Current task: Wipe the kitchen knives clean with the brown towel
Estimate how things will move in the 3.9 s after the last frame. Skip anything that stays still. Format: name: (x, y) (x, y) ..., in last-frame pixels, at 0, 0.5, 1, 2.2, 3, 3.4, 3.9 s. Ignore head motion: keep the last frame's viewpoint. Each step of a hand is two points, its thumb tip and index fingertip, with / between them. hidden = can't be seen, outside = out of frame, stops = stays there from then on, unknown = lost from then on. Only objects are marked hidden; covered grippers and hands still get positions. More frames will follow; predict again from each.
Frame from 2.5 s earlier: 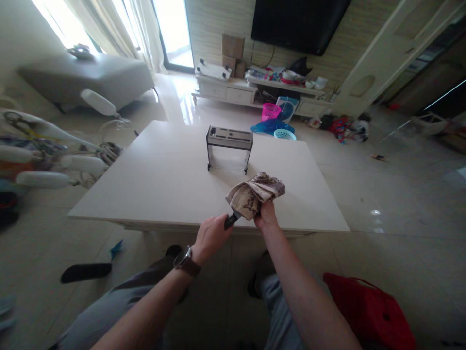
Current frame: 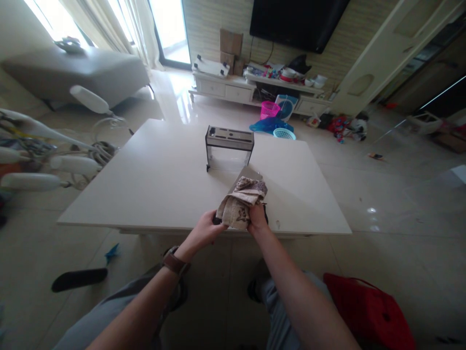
steel cleaver with black handle: (237, 190) (239, 213) (243, 211) (238, 180) (239, 182) (240, 182) (239, 178)
brown patterned towel: (242, 201) (264, 195) (271, 193) (237, 204) stops
right hand: (243, 197)/(246, 193) (266, 190)/(264, 188) (274, 188)/(269, 186) (235, 202)/(238, 196) (234, 204)/(239, 198) stops

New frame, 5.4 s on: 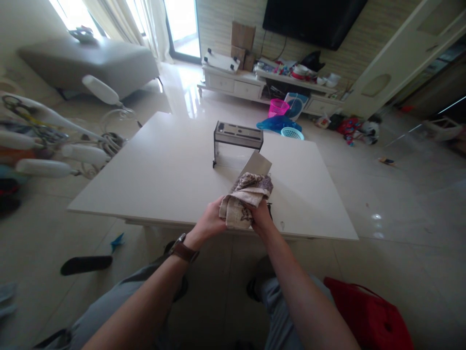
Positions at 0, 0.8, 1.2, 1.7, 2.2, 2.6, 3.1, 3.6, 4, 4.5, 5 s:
steel cleaver with black handle: (253, 170) (240, 188) (241, 188) (221, 166) (195, 158) (211, 167) (239, 182) (234, 183) (259, 144) (255, 110) (245, 134)
brown patterned towel: (246, 199) (258, 197) (300, 191) (248, 200) (219, 198) (187, 201) stops
left hand: (237, 219)/(238, 206) (221, 219)/(226, 214) (214, 215)/(216, 209) (215, 204)/(208, 200) (197, 199)/(189, 195) (206, 204)/(203, 200) (231, 213)/(229, 209) (234, 210)/(234, 210) (235, 196)/(233, 201) (232, 201)/(231, 201) (233, 202)/(233, 201)
right hand: (239, 199)/(244, 191) (254, 192)/(255, 188) (293, 189)/(301, 186) (253, 194)/(262, 194) (252, 193)/(238, 190) (247, 195)/(248, 191) (231, 212)/(222, 201) (234, 205)/(227, 202) (260, 132)/(268, 120) (252, 92)/(260, 81) (242, 120)/(249, 111)

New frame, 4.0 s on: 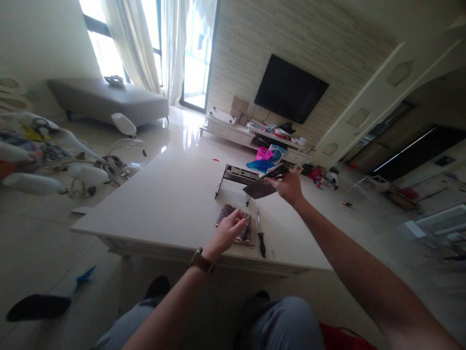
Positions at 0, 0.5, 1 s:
steel cleaver with black handle: (263, 186) (257, 163) (247, 175)
right hand: (264, 179)/(269, 173) (257, 154)/(261, 148) (246, 166)/(251, 161)

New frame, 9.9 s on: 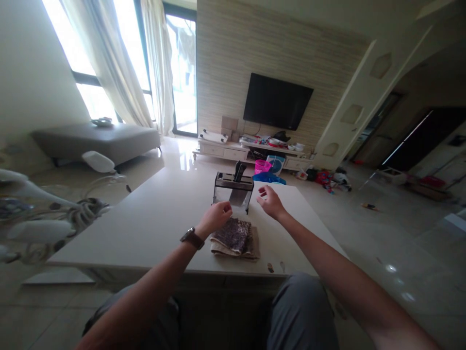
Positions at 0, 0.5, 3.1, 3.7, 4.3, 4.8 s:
white coffee table: (208, 214) (208, 214) (215, 225) (211, 230) (209, 223) (209, 223)
left hand: (228, 213)/(229, 216) (213, 217)/(214, 219) unknown
right hand: (257, 198)/(259, 194) (246, 196)/(249, 193) (343, 248)/(342, 249) (343, 253)/(351, 263) (286, 194)/(286, 194) (232, 166)/(234, 161)

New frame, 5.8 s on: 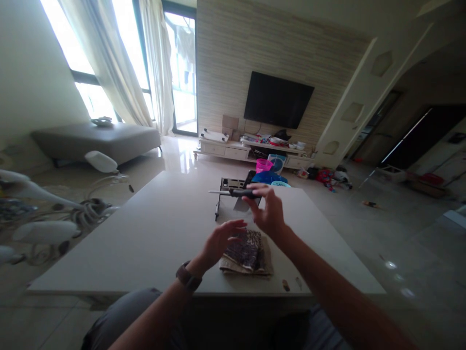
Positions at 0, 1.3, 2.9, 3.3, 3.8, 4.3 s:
brown patterned towel: (246, 253) (246, 252) (275, 239) (271, 253) (267, 252) (266, 257)
slim knife with black handle: (232, 193) (229, 207) (249, 229) (255, 238) (270, 235) (270, 235)
left hand: (228, 223)/(242, 224) (227, 230)/(223, 237) (259, 254)/(255, 263) (263, 267)/(261, 271) (263, 275)/(261, 277) (260, 274)/(262, 274)
right hand: (246, 198)/(250, 194) (256, 248)/(256, 244) (282, 240)/(274, 239) (273, 254)/(271, 247) (268, 257)/(267, 252) (264, 256)/(265, 254)

